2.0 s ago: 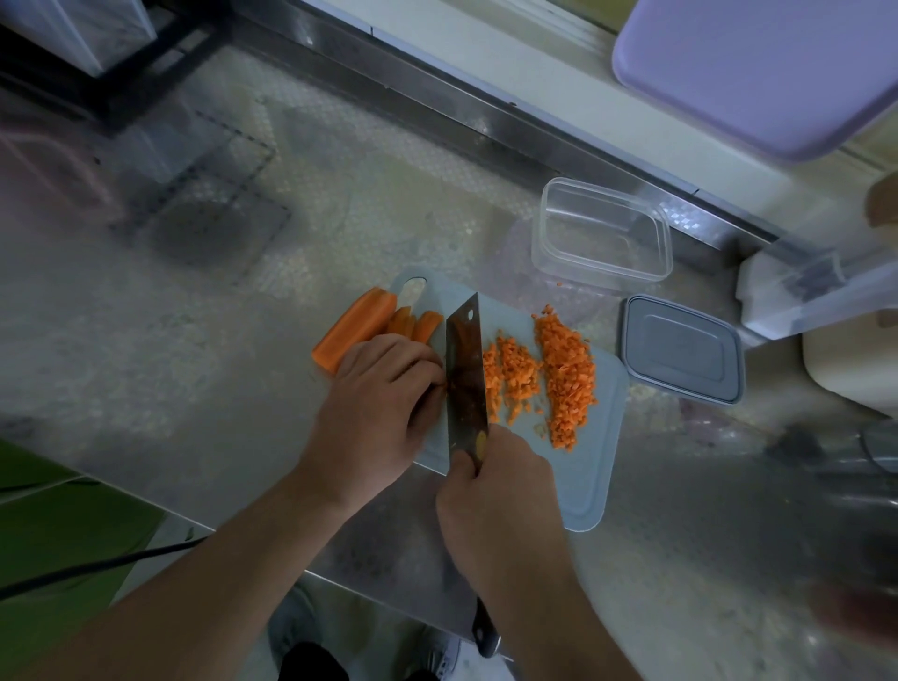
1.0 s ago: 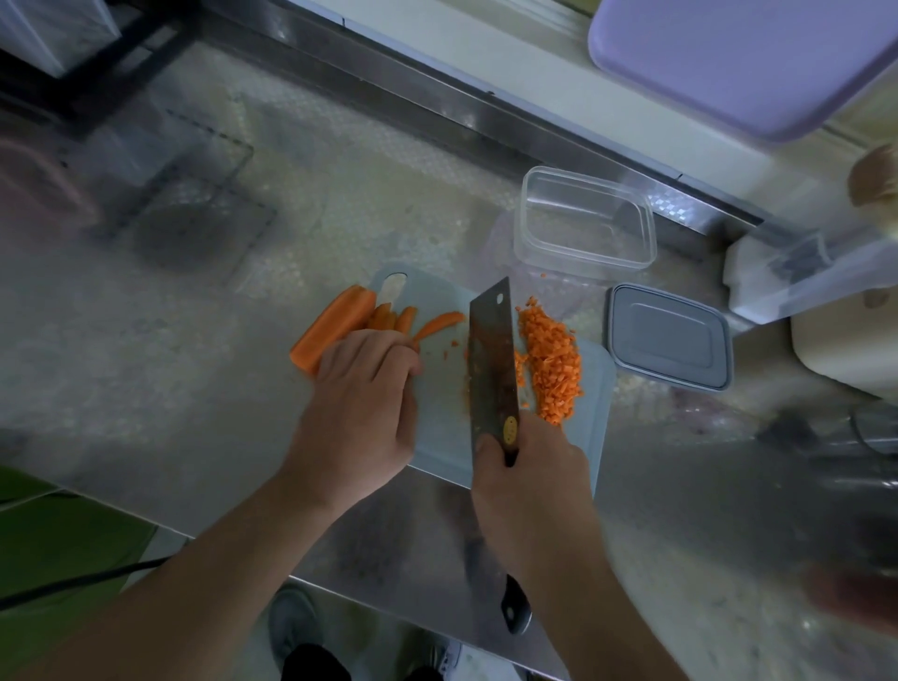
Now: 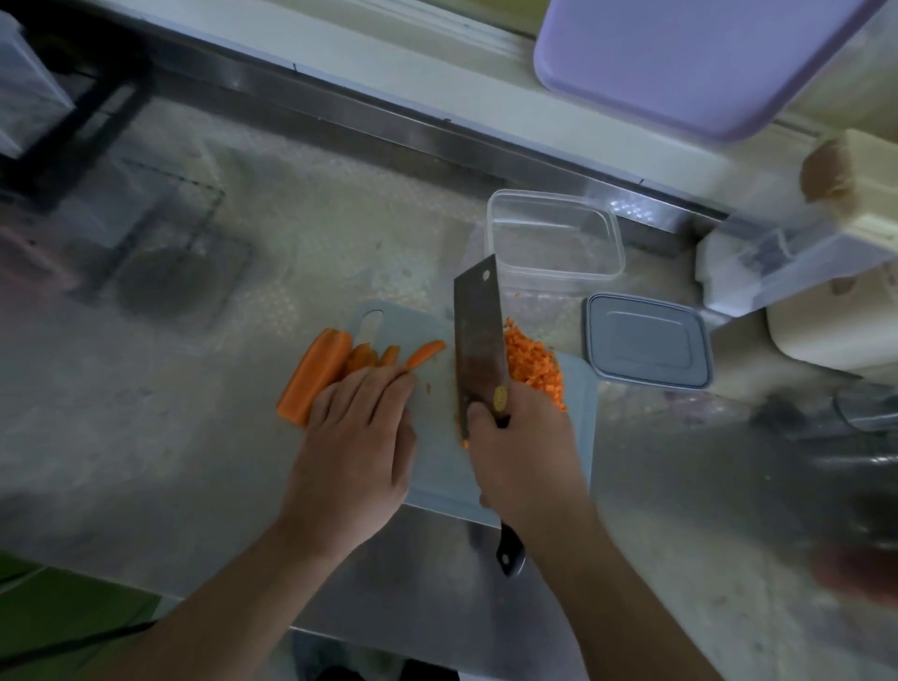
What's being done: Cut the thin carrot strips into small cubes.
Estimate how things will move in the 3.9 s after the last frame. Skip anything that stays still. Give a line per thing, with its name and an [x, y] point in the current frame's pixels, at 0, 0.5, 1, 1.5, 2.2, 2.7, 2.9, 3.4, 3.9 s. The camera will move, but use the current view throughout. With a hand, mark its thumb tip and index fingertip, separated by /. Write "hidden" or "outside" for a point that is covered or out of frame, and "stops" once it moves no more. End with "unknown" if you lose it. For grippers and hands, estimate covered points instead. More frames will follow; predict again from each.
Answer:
steel cleaver with black handle: [483, 351] [502, 340] [512, 334] [450, 375] [460, 381] [451, 393] [452, 393] [465, 388] [459, 400]
bunch of thin carrot strips: [424, 354] [430, 350] [405, 387] [392, 379] [412, 377] [412, 379] [418, 390] [424, 409] [422, 418]
left hand: [403, 419]/[404, 380] [429, 345]/[411, 340] [409, 328]/[410, 324] [398, 387]/[381, 403] [419, 394]/[404, 406] [414, 391]/[408, 400] [411, 381]/[411, 391] [405, 352]/[402, 343] [411, 409]/[408, 389]
right hand: [480, 400]/[472, 415] [498, 394]/[495, 410] [510, 387]/[516, 411] [456, 422]/[460, 446] [464, 434]/[473, 459] [461, 446]/[467, 473] [462, 445]/[473, 471] [477, 443]/[486, 471] [471, 454]/[481, 480]

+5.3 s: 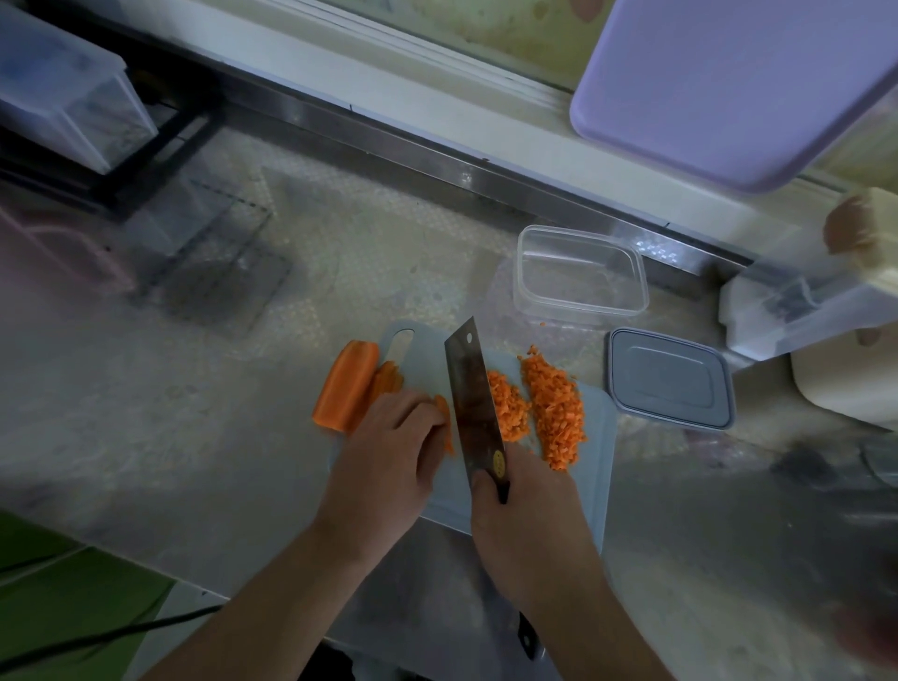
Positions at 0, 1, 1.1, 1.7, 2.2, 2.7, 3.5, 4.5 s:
steel cleaver with black handle: [476, 410] [461, 417] [460, 418] [455, 413] [466, 404] [457, 411] [455, 403] [466, 386]
right hand: [485, 463]/[491, 492] [470, 467]/[469, 485] [469, 469]/[467, 484] [456, 465]/[460, 481] [478, 456]/[474, 487] [471, 470]/[468, 485] [469, 458]/[465, 485] [475, 436]/[472, 463]

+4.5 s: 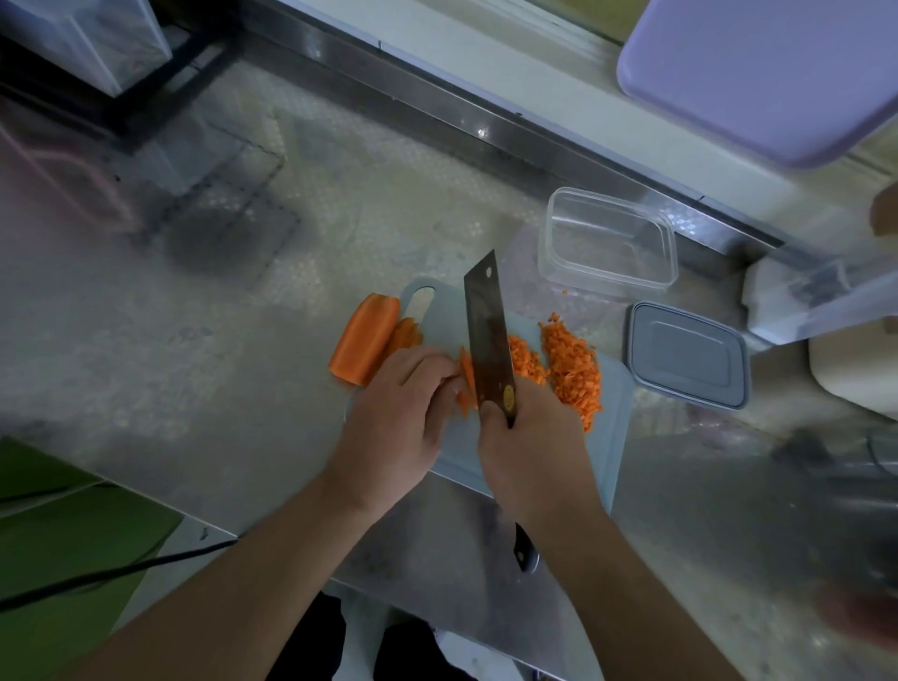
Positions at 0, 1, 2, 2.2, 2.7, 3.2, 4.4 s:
steel cleaver with black handle: [491, 345] [469, 369] [467, 348] [472, 355] [460, 347] [463, 366] [459, 363]
bunch of thin carrot strips: [466, 379] [451, 386] [452, 383] [450, 386] [449, 386] [447, 393] [442, 394]
left hand: [454, 381]/[453, 381] [439, 397]/[442, 397] [431, 401]/[443, 397] [431, 400]/[443, 392] [429, 403]/[440, 399] [428, 400]/[442, 397] [419, 399]/[433, 399]
right hand: [496, 397]/[494, 422] [483, 422]/[484, 445] [476, 407]/[481, 430] [483, 409]/[486, 435] [472, 402]/[471, 422] [477, 423]/[479, 444] [470, 420]/[473, 441]

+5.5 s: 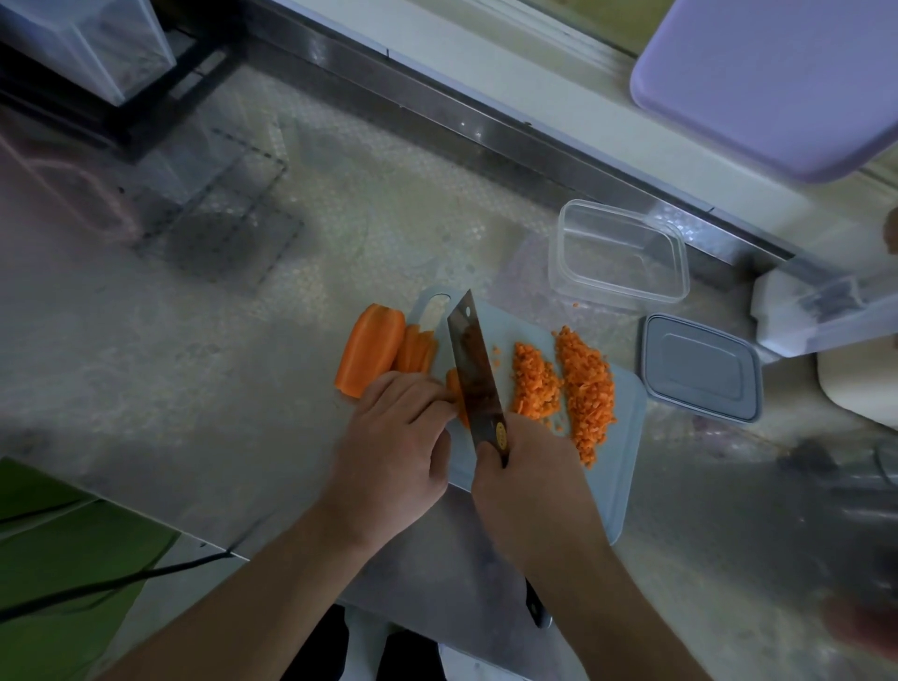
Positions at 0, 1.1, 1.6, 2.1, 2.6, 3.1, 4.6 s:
steel cleaver with black handle: [478, 382] [479, 354] [468, 377] [464, 367] [479, 370] [466, 371] [500, 381]
left hand: [435, 421]/[451, 414] [434, 418]/[449, 415] [435, 416]/[446, 416] [456, 415]/[450, 415] [435, 422]/[447, 415] [453, 403]/[450, 414] [435, 422]/[429, 416]
right hand: [491, 439]/[494, 463] [479, 409]/[472, 426] [480, 437]/[477, 460] [455, 417]/[453, 434] [486, 432]/[486, 458] [458, 430]/[459, 441] [502, 435]/[513, 465]

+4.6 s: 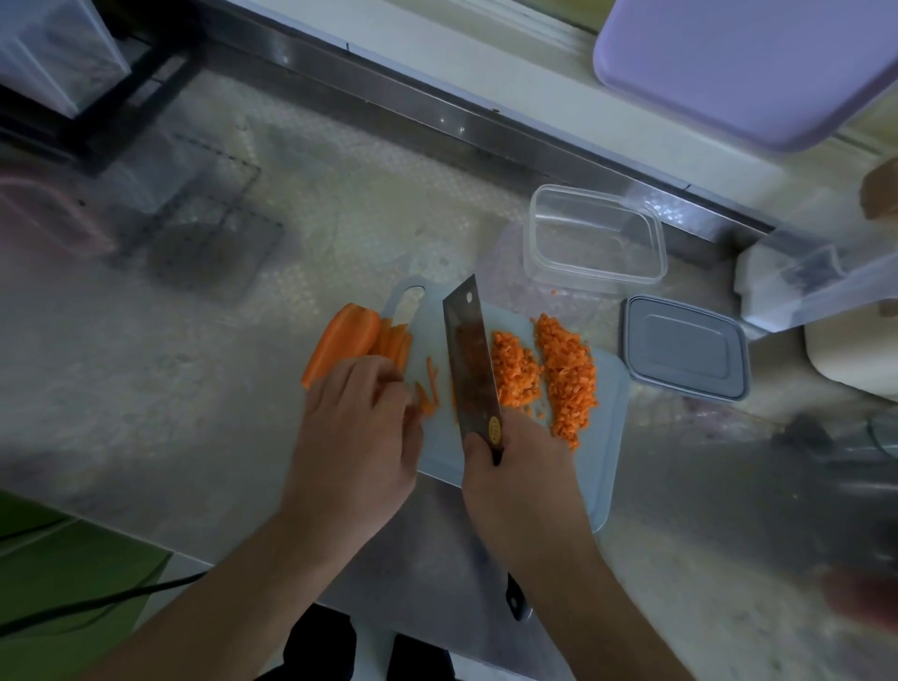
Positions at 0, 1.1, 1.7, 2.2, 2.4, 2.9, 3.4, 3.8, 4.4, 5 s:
steel cleaver with black handle: [473, 374] [494, 365] [465, 384] [455, 375] [465, 359] [513, 356] [450, 361] [466, 363] stops
large carrot chunk: [342, 343] [342, 343] [342, 343] [342, 343] [342, 343] [342, 343] [383, 349] [340, 338] stops
bunch of thin carrot strips: [428, 392] [455, 384] [443, 396] [479, 366] stops
stack of flat carrot slices: [393, 344] [393, 344] [393, 344] [393, 344] [393, 344] [393, 344] [393, 344] [393, 344] [428, 346] [426, 366]
left hand: [412, 419]/[405, 414] [426, 400]/[435, 402] [432, 408]/[432, 408] [434, 417]/[435, 409] [437, 416]/[436, 412] [414, 353]/[405, 338] [425, 362]/[376, 329] [382, 340]/[319, 309] [439, 348]/[418, 347] [416, 357]/[406, 330]
right hand: [479, 428]/[489, 458] [496, 424]/[500, 453] [472, 436]/[467, 457] [451, 432]/[449, 450] [464, 416]/[456, 429] [507, 413]/[508, 438] [456, 411]/[456, 430] [472, 415]/[477, 440] [473, 415]/[482, 442] [476, 412]/[486, 441]

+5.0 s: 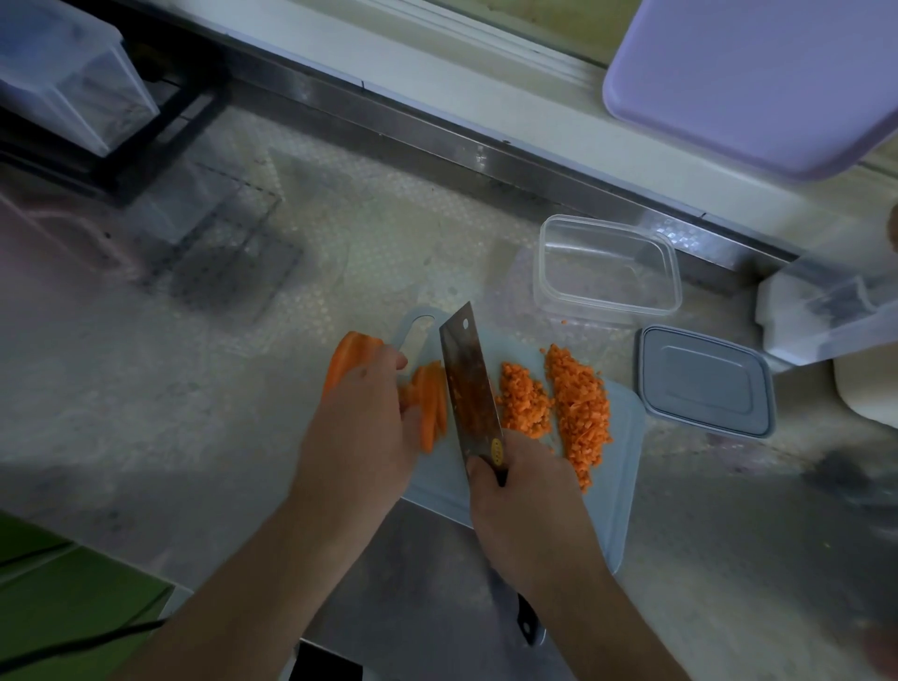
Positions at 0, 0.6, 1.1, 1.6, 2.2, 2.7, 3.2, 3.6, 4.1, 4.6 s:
steel cleaver with black handle: [471, 396] [473, 392] [470, 396] [466, 384] [472, 375] [459, 369] [461, 387] [465, 358] [456, 394] [465, 381]
stack of flat carrot slices: [428, 404] [444, 402] [446, 406] [440, 399] [440, 391] [436, 391] [432, 390] [436, 387] [429, 394] [432, 398]
left hand: [421, 390]/[411, 363] [447, 400]/[444, 379] [441, 412]/[449, 394] [441, 418]/[444, 396] [441, 419]/[439, 400] [440, 418]/[438, 400] [436, 416]/[438, 401] [435, 418]/[439, 404] [431, 417]/[433, 407] [426, 419]/[430, 415]
right hand: [480, 449]/[489, 480] [485, 447]/[489, 473] [482, 452]/[477, 468] [480, 438]/[478, 468] [482, 437]/[482, 467] [457, 418]/[449, 432] [468, 442]/[459, 461] [462, 413]/[453, 420] [464, 459]/[455, 469] [469, 439]/[459, 458]

